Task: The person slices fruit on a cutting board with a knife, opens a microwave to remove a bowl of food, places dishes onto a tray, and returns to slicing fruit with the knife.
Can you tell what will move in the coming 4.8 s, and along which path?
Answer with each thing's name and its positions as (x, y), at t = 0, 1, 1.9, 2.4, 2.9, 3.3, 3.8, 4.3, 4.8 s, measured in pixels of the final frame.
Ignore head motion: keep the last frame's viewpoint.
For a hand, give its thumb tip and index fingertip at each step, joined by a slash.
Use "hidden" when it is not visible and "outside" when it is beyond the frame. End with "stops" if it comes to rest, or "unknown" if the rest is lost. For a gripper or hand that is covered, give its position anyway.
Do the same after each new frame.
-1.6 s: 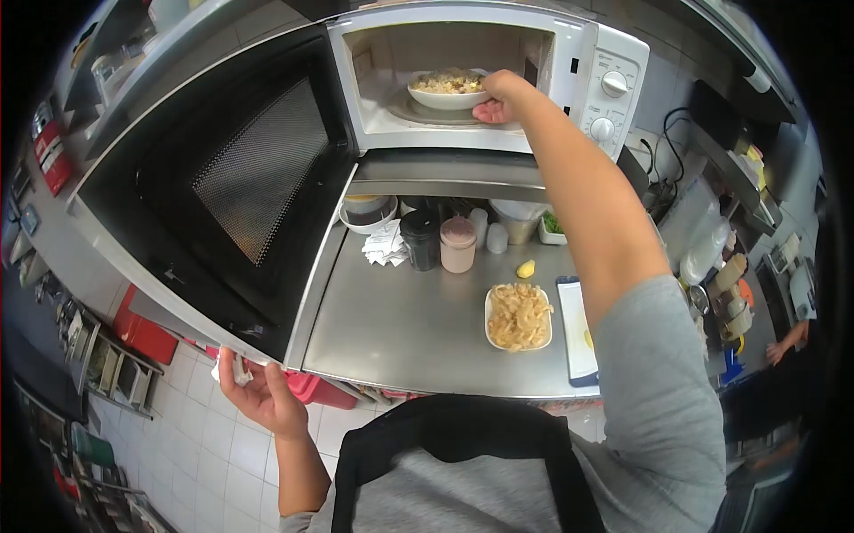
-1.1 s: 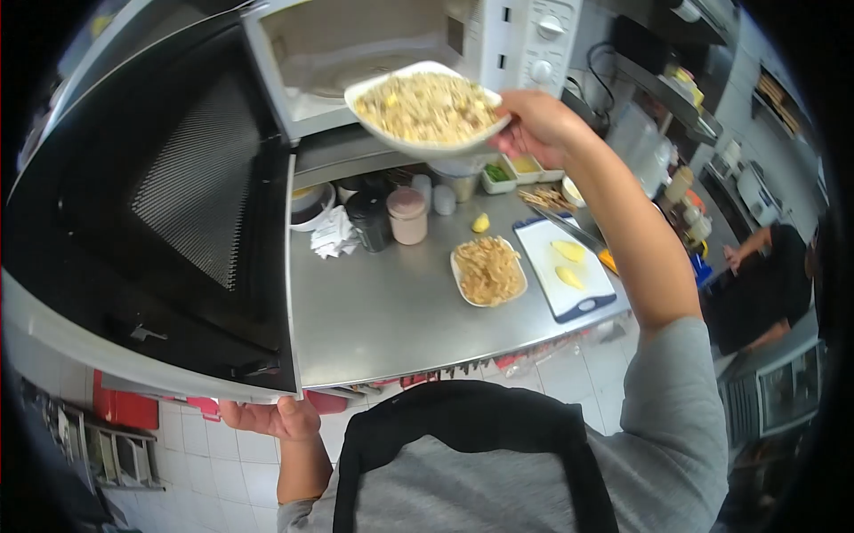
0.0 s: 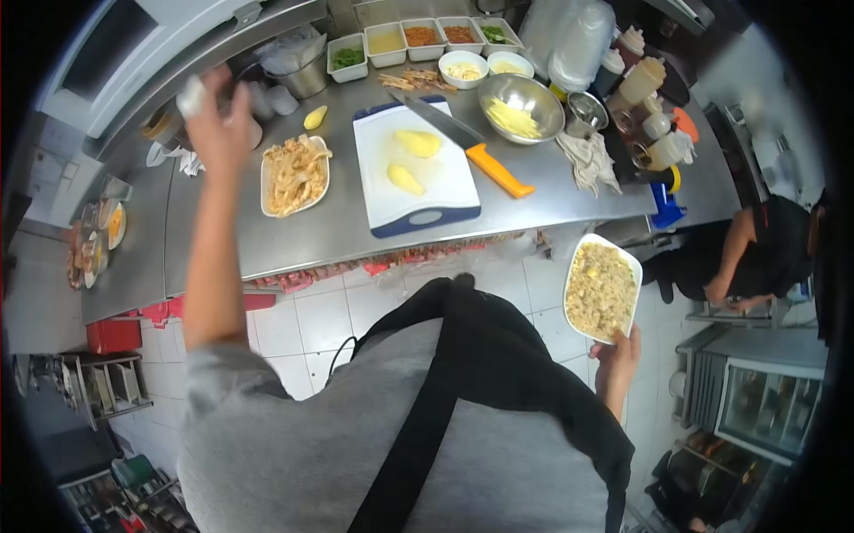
white bowl of fried rice: (602, 289) (705, 128) (669, 81) stops
white dish of fried strips: (295, 175) (358, 170) (689, 118) (697, 90) (658, 84) stops
small white cup of brown sauce: hidden (657, 123) (657, 123) (657, 123) (657, 123) (657, 123) (655, 126) (668, 115) (671, 100)
left hand: (246, 88)/(228, 72) (375, 205)/(376, 203) (718, 155)/(700, 151) (704, 100)/(688, 92) (657, 93)/(651, 89) (668, 83)/(658, 82) (718, 113)/(715, 93) (625, 213)/(612, 194) (607, 272)/(594, 252)
right hand: (619, 330)/(619, 316) (713, 149)/(709, 142) (693, 95)/(693, 97) (708, 137)/(711, 138) (708, 136)/(712, 137) (707, 134)/(713, 136) (663, 134)/(662, 115) (671, 120)/(674, 107) (668, 102)/(678, 96)

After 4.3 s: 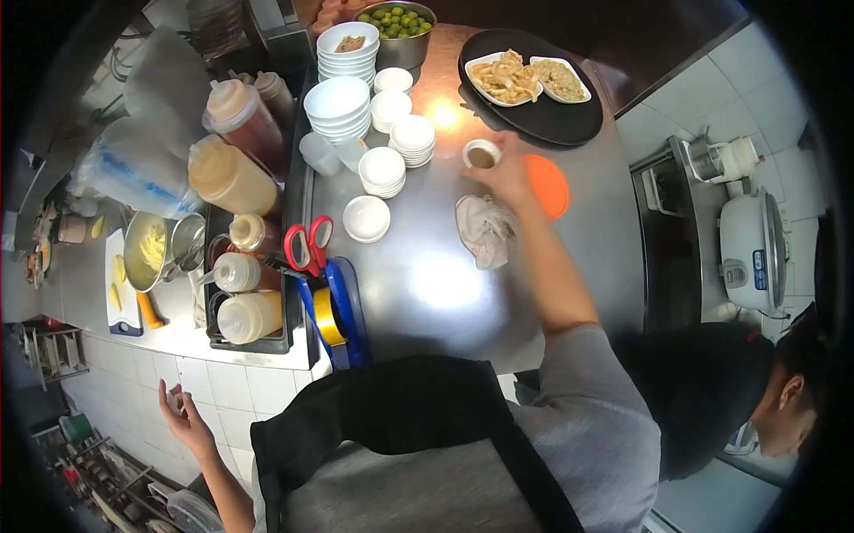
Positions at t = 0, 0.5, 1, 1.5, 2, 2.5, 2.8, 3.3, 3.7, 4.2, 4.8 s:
small white cup of brown sauce: (480, 156) (545, 113) (541, 107) stops
left hand: (184, 396)/(162, 381) (214, 419)/(192, 404) (255, 425)/(243, 426) (231, 424)/(228, 417) (259, 470)/(260, 469) (328, 499)/(329, 500) (290, 480)/(284, 477) (245, 443)/(237, 434) (178, 449)/(180, 449) (120, 382)/(125, 382) (101, 343)/(101, 338)
right hand: (470, 171)/(497, 140) (534, 119)/(564, 107) unknown

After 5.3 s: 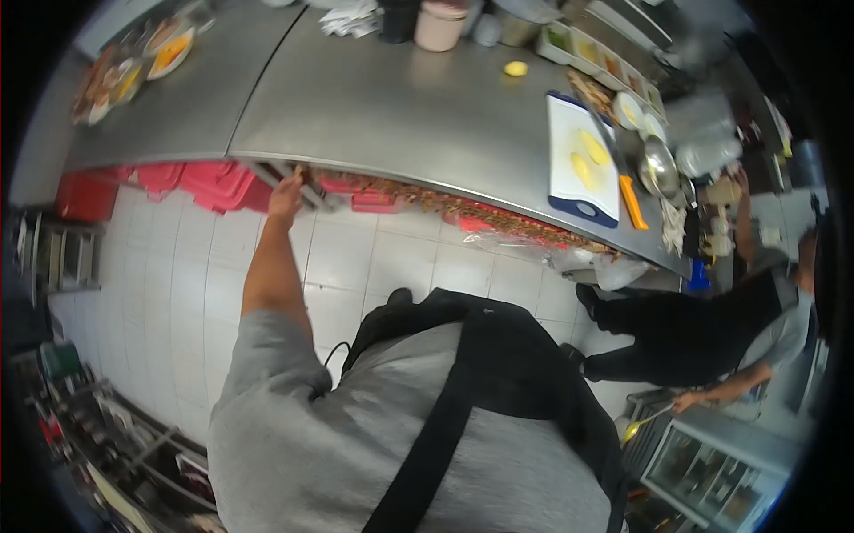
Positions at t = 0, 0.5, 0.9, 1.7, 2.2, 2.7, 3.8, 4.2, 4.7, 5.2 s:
wooden clothespin: (299, 173) (279, 196) (467, 278) (663, 318) hidden hidden (677, 256) (668, 224) (664, 213) (664, 213)
left hand: (299, 178)/(299, 176) (281, 206)/(284, 207) (483, 292)/(476, 280) (607, 192)/(607, 163) (553, 142)/(539, 125) (542, 223)/(529, 212) (557, 227)/(542, 215) (575, 234)/(567, 220) (601, 190)/(609, 179) (582, 173)/(592, 164)
right hand: (557, 401)/(564, 393) (517, 408)/(523, 404) (579, 350)/(583, 342) (673, 320)/(682, 306) (715, 276)/(721, 268) (708, 245)/(711, 237) (694, 261)/(697, 253) (687, 242)/(690, 232) (653, 222)/(655, 202) (638, 210)/(645, 184)

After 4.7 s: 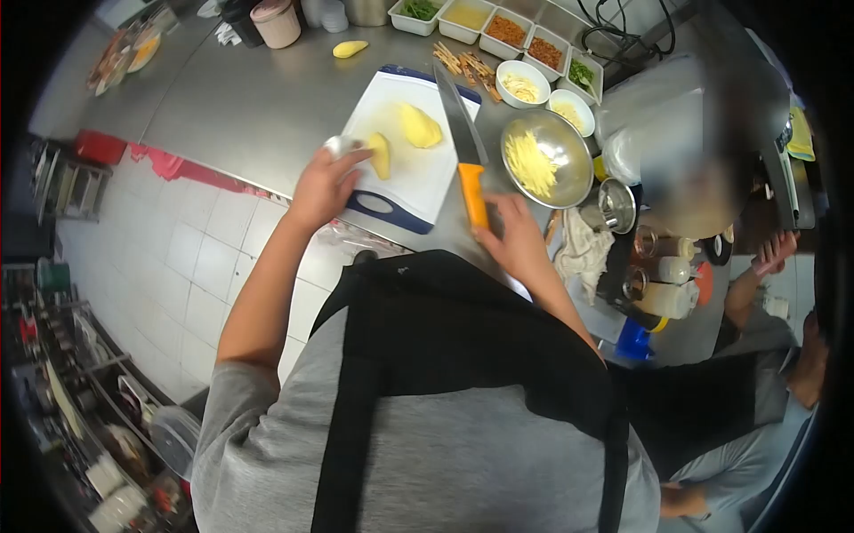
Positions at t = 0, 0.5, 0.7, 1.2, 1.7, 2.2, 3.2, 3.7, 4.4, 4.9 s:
orange-handled knife: (467, 153) (469, 155) (471, 174) (415, 168) (404, 172) (403, 183) (404, 190) (396, 176) (402, 185) (391, 175)
left hand: (354, 173)/(367, 157) (362, 156)/(378, 143) (360, 161)/(378, 142) (371, 166)/(364, 149) (386, 155)/(380, 148) (389, 160)/(371, 146) stops
right hand: (481, 230)/(491, 198) (464, 211)/(490, 174) (459, 231)/(488, 204) (436, 219)/(442, 202) (435, 215)/(440, 197) (452, 244)/(451, 212) (453, 256)/(450, 224) (436, 231)/(434, 210) (449, 249)/(445, 218) (433, 235)/(432, 212)

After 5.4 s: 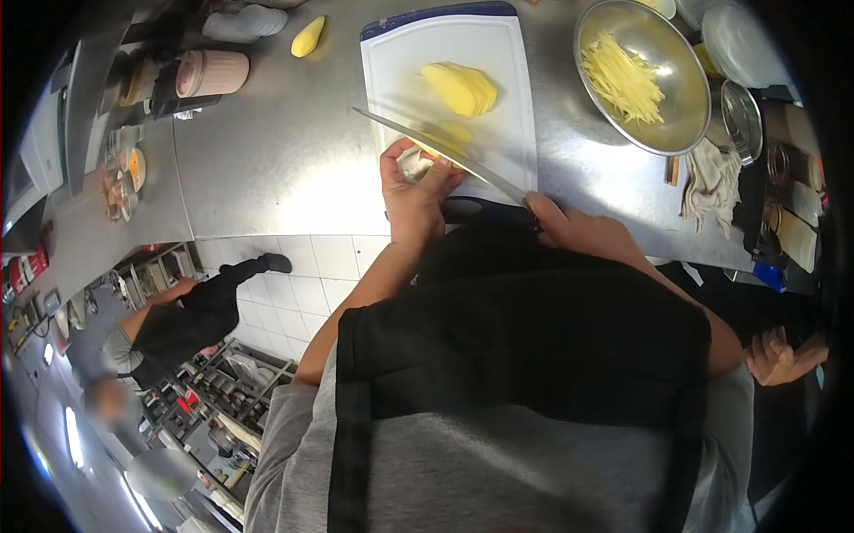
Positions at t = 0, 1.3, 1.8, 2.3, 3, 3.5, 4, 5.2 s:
orange-handled knife: (459, 163) (450, 150) (465, 170) (476, 178) (448, 149) (474, 180) (483, 184) (468, 165)
right hand: (543, 244)/(534, 209) (530, 217)/(520, 194) (544, 257)/(537, 218) (557, 264)/(549, 234) (525, 220)/(518, 196) (553, 270)/(548, 229) (564, 270)/(560, 244) (549, 249)/(545, 223)

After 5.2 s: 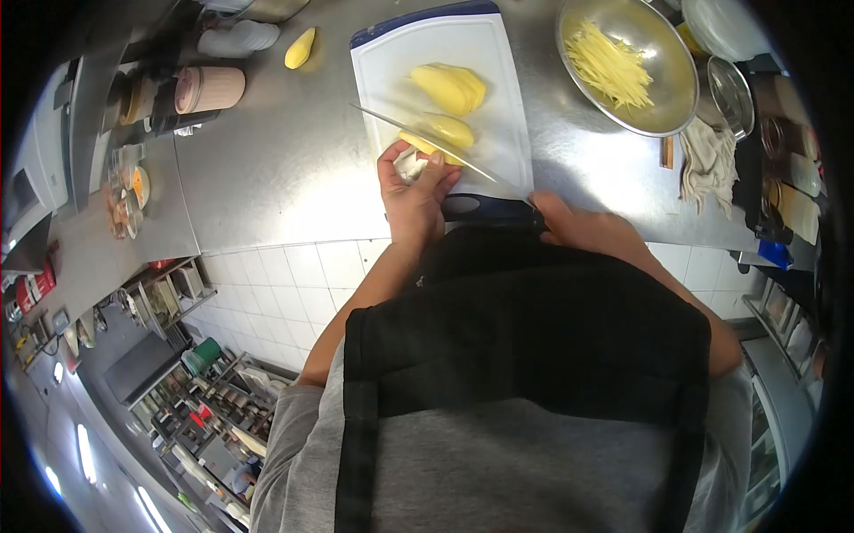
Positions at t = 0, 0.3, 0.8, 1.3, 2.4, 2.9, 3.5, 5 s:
orange-handled knife: (462, 161) (478, 179) (476, 177) (453, 156) (481, 180) (462, 169) (446, 151) (460, 164)
right hand: (547, 239)/(542, 213) (563, 260)/(557, 234) (561, 262)/(548, 226) (531, 228)/(521, 197) (564, 266)/(553, 227) (546, 248)/(527, 206) (524, 218)/(520, 193) (540, 242)/(529, 205)

